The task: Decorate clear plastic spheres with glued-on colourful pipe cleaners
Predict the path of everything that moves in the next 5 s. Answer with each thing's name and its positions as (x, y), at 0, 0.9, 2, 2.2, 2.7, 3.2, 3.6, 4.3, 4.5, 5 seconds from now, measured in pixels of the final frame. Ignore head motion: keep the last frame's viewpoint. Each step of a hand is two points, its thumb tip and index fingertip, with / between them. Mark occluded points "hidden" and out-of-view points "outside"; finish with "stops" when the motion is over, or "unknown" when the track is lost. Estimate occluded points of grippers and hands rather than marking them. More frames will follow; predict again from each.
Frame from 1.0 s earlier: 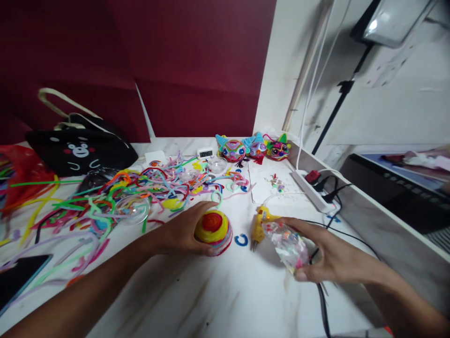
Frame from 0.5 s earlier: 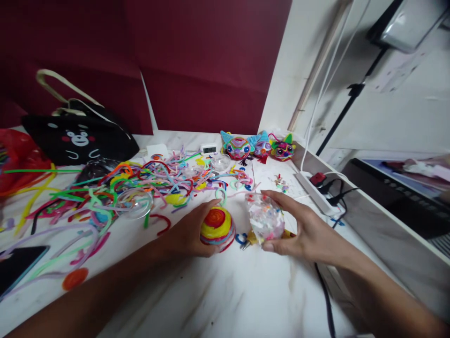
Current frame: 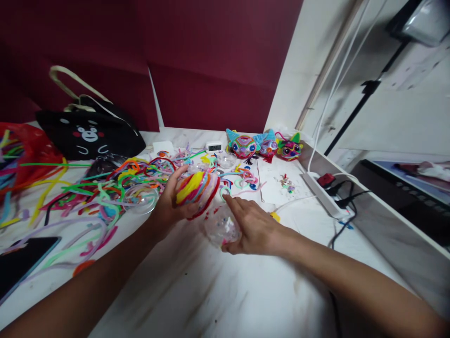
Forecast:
plastic hemisphere wrapped in colourful pipe cleaners: (198, 192) (189, 187) (194, 191) (194, 192) (194, 192) (194, 193) (195, 193) (195, 193) (195, 194) (199, 197)
clear plastic hemisphere with coloured flecks: (222, 226) (213, 231) (221, 213) stops
yellow hot glue gun: (274, 217) (274, 217) (274, 217) (273, 229) (272, 224) (276, 206) (283, 205) (294, 213) stops
left hand: (201, 204)/(188, 167) (194, 195)/(179, 166) (199, 198)/(184, 169) (199, 199)/(184, 169) (198, 199)/(183, 169) (198, 199)/(183, 169) (200, 200)/(183, 169) (201, 202)/(182, 169) (202, 204)/(182, 169) (205, 209)/(186, 170)
right hand: (223, 251)/(222, 196) (213, 258)/(206, 209) (295, 235)/(288, 224) (294, 247)/(288, 236) (290, 233)/(288, 232) (298, 216)/(295, 207) (304, 208)/(297, 203) (239, 227)/(237, 192) (229, 235)/(226, 191) (223, 236)/(216, 200)

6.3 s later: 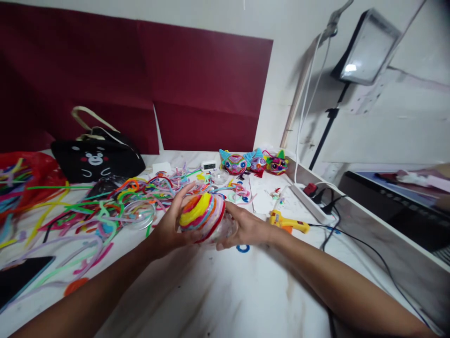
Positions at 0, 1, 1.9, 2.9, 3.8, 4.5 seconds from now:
plastic hemisphere wrapped in colourful pipe cleaners: (203, 216) (222, 220) (227, 227) (234, 214) (230, 223) (228, 226)
clear plastic hemisphere with coloured flecks: (224, 228) (236, 241) (238, 248) (222, 237) (213, 241) (210, 242)
left hand: (204, 231)/(194, 183) (222, 241)/(229, 183) (228, 251)/(236, 194) (216, 234)/(210, 187) (219, 261)/(222, 211) (221, 258)/(224, 214)
right hand: (217, 251)/(211, 205) (231, 255)/(228, 211) (238, 258)/(236, 203) (235, 237)/(240, 198) (231, 245)/(238, 203) (231, 247)/(236, 205)

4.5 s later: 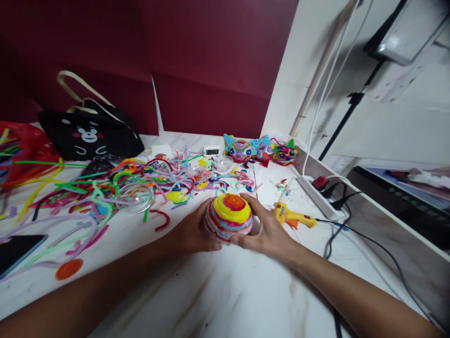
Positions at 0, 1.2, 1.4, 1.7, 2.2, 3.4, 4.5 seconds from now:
plastic hemisphere wrapped in colourful pipe cleaners: (230, 216) (233, 212) (234, 213) (239, 219) (241, 222) (242, 226) (241, 226)
clear plastic hemisphere with coloured flecks: (210, 231) (207, 216) (208, 216) (215, 218) (215, 220) stops
left hand: (222, 249)/(227, 203) (218, 244)/(214, 192) (221, 246)/(212, 192) (219, 239)/(216, 197) (218, 251)/(213, 195) (220, 258)/(214, 199) (221, 258)/(216, 200)
right hand: (232, 238)/(240, 194) (233, 244)/(242, 189) (233, 248)/(241, 189) (230, 249)/(245, 190) (230, 254)/(247, 190) (229, 264)/(247, 192) (230, 261)/(245, 194)

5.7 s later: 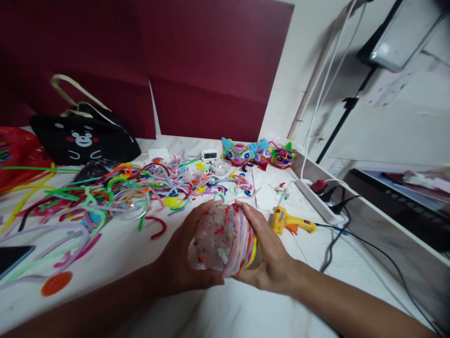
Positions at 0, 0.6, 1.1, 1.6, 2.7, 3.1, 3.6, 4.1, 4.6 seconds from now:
plastic hemisphere wrapped in colourful pipe cleaners: (242, 241) (240, 245) (239, 247) (238, 245) (228, 251) (230, 242) (234, 241) (237, 242) (237, 244)
clear plastic hemisphere with coloured flecks: (212, 239) (212, 246) (213, 249) (212, 245) (208, 239) (203, 232) (210, 229) (211, 233) (212, 234)
left hand: (221, 289)/(211, 207) (224, 299)/(221, 216) (226, 300)/(223, 218) (226, 291)/(223, 216) (226, 275)/(214, 211) (221, 273)/(207, 206) (203, 240)/(212, 204) (210, 237)/(217, 209) (213, 252)/(220, 210)
right hand: (229, 271)/(247, 210) (227, 279)/(240, 215) (227, 282)/(240, 216) (227, 278)/(242, 215) (220, 277)/(239, 218) (224, 278)/(247, 208) (225, 277)/(240, 203) (228, 280)/(237, 205) (228, 288)/(237, 205)

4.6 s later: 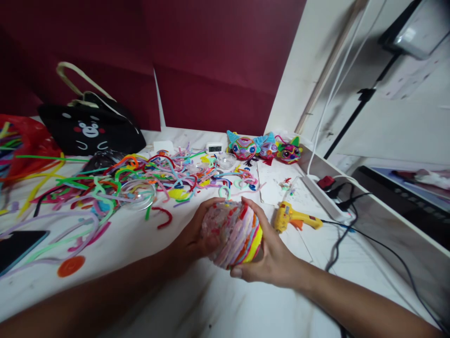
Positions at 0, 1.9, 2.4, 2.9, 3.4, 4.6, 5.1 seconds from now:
plastic hemisphere wrapped in colourful pipe cleaners: (243, 237) (245, 246) (245, 241) (244, 235) (241, 240) (242, 236) (242, 233)
clear plastic hemisphere with coloured flecks: (218, 225) (219, 238) (220, 233) (218, 226) stops
left hand: (219, 243)/(226, 203) (221, 264)/(230, 208) (223, 260)/(229, 206) (222, 249)/(225, 201) (224, 248)/(230, 207) (227, 244)/(230, 207) (218, 225)/(223, 196)
right hand: (234, 278)/(243, 198) (232, 287)/(240, 208) (230, 281)/(240, 203) (229, 271)/(245, 199) (224, 279)/(243, 200) (225, 274)/(241, 202) (227, 266)/(236, 204)

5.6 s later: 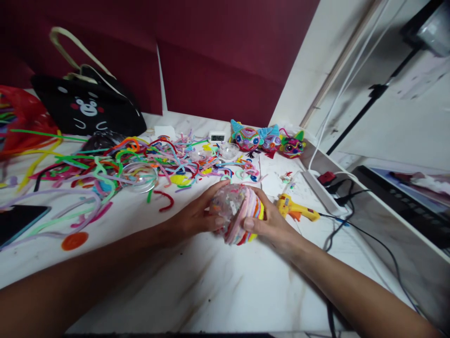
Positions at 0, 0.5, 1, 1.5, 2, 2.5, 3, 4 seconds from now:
plastic hemisphere wrapped in colourful pipe cleaners: (247, 216) (246, 211) (247, 210) (248, 209) (251, 210) (252, 213) (255, 209) (238, 192)
clear plastic hemisphere with coloured flecks: (224, 207) (222, 207) (223, 206) (224, 206) (226, 209) (226, 209) (228, 211) (231, 221)
left hand: (225, 221)/(229, 184) (226, 213)/(223, 188) (226, 214)/(223, 187) (227, 217)/(226, 186) (230, 224)/(229, 186) (217, 197)/(222, 173) (218, 221)/(234, 185) (228, 239)/(222, 180)
right hand: (242, 221)/(241, 190) (238, 223)/(241, 188) (238, 219)/(241, 188) (239, 221)/(242, 188) (238, 227)/(243, 188) (233, 245)/(252, 184) (231, 260)/(258, 177) (226, 248)/(253, 185)

